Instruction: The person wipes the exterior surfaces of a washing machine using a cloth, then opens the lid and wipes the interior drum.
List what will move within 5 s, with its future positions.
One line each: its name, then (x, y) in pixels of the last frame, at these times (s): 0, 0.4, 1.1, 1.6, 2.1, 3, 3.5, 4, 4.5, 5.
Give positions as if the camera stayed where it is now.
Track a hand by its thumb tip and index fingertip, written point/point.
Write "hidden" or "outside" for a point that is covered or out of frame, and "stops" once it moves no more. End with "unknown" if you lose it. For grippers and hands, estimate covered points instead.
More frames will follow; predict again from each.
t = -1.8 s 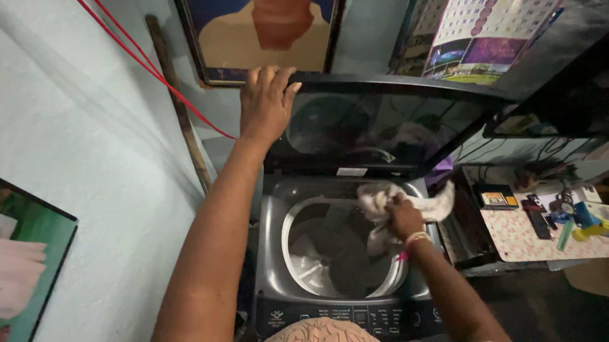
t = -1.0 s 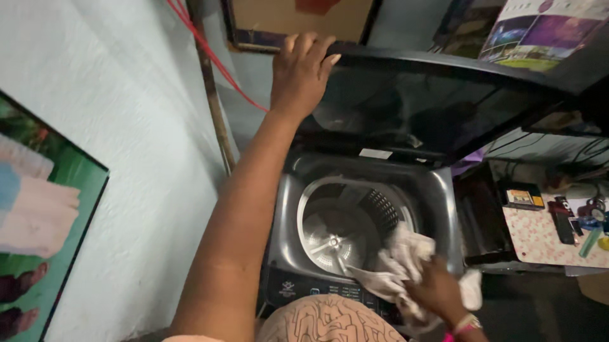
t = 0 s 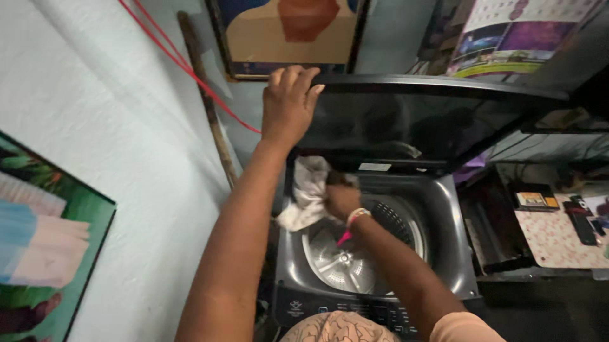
white patterned cloth: (307, 193) (430, 210) (353, 283) (314, 202) (443, 205) (321, 240) (415, 229) (323, 251) (400, 225) (332, 271)
right hand: (327, 203)/(326, 194) (438, 224)/(437, 212) (375, 283)/(373, 271) (330, 201)/(333, 194) (453, 214)/(461, 208) (332, 243)/(335, 236) (400, 236)/(401, 230) (326, 254)/(330, 251) (387, 236)/(387, 227) (342, 275)/(342, 269)

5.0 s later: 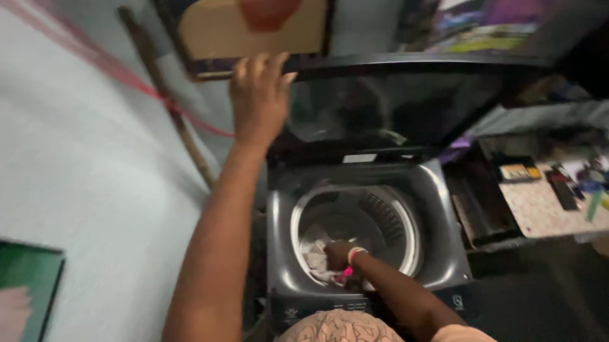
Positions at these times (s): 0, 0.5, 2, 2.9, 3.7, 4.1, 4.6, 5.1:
white patterned cloth: (321, 262) (350, 259) (422, 262) (381, 224) (392, 246) (307, 250) (369, 189) (412, 219)
dark glass washing machine lid: (390, 106) (369, 114) (334, 216) (326, 186) stops
left hand: (293, 76)/(283, 52) (290, 80)/(284, 59) (271, 289)/(268, 270) (270, 265)/(264, 258) (351, 291)/(334, 275) (344, 274)/(309, 265) (345, 274)/(323, 266) (345, 276)/(328, 268)
right hand: (331, 266)/(331, 259) (372, 269)/(375, 266) (443, 267)/(429, 249) (400, 229)/(386, 210) (398, 249)/(395, 223) (319, 251)/(310, 233) (376, 199)/(377, 171) (418, 230)/(416, 206)

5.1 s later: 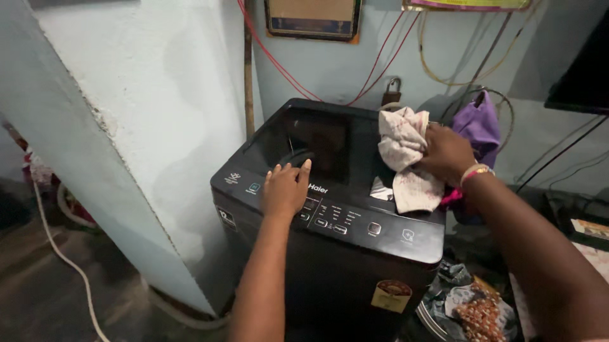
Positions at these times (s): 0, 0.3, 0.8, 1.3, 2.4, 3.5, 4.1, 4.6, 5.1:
white patterned cloth: (405, 152) (402, 186) (399, 189) (372, 184) (370, 125) (401, 206) (296, 152) (295, 128) (392, 142)
left hand: (309, 163)/(301, 174) (310, 166)/(302, 176) (306, 164)/(300, 174) (306, 161)/(302, 178) (300, 159)/(294, 172) (301, 158)/(298, 177) (302, 158)/(272, 152) (297, 160)/(278, 159) (299, 158)/(295, 173)
right hand: (410, 165)/(413, 139) (409, 194)/(407, 165) (410, 201)/(407, 171) (387, 198)/(385, 170) (385, 134)/(388, 119) (408, 223)/(403, 193) (308, 171)/(305, 147) (306, 143)/(307, 118) (392, 153)/(398, 132)

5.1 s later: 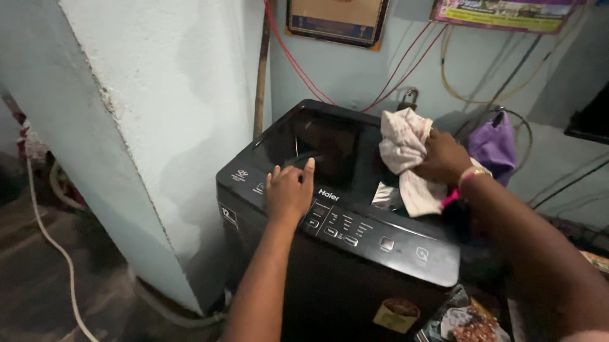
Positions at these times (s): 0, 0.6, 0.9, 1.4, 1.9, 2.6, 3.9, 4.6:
white patterned cloth: (407, 154) (349, 199) (277, 144) (303, 178) (408, 247) (297, 182) (314, 173) (353, 145)
left hand: (312, 163)/(305, 178) (307, 157)/(287, 154) (309, 157)/(269, 145) (312, 175)/(280, 148) (428, 290)/(404, 226) (301, 188)/(282, 159) (309, 195)/(309, 157) (351, 162)/(345, 127)
right hand: (407, 165)/(414, 145) (357, 213)/(338, 179) (292, 168)/(290, 145) (317, 193)/(318, 175) (425, 289)/(433, 216) (304, 197)/(299, 146) (316, 197)/(330, 148) (364, 166)/(366, 125)

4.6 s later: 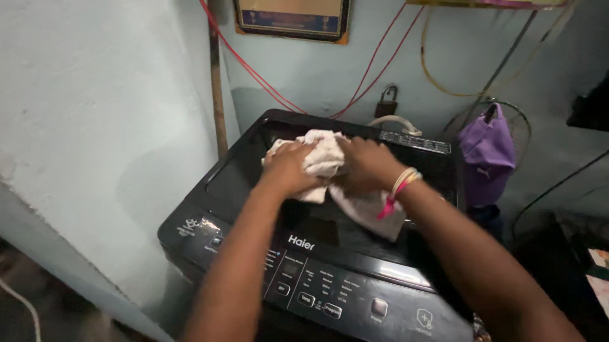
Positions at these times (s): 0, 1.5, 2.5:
white patterned cloth: (325, 166) (330, 177) (414, 201)
left hand: (325, 187)/(315, 143) (320, 184)/(312, 146) (393, 223)/(398, 171)
right hand: (341, 191)/(339, 140) (342, 202)/(329, 139) (423, 228)/(439, 176)

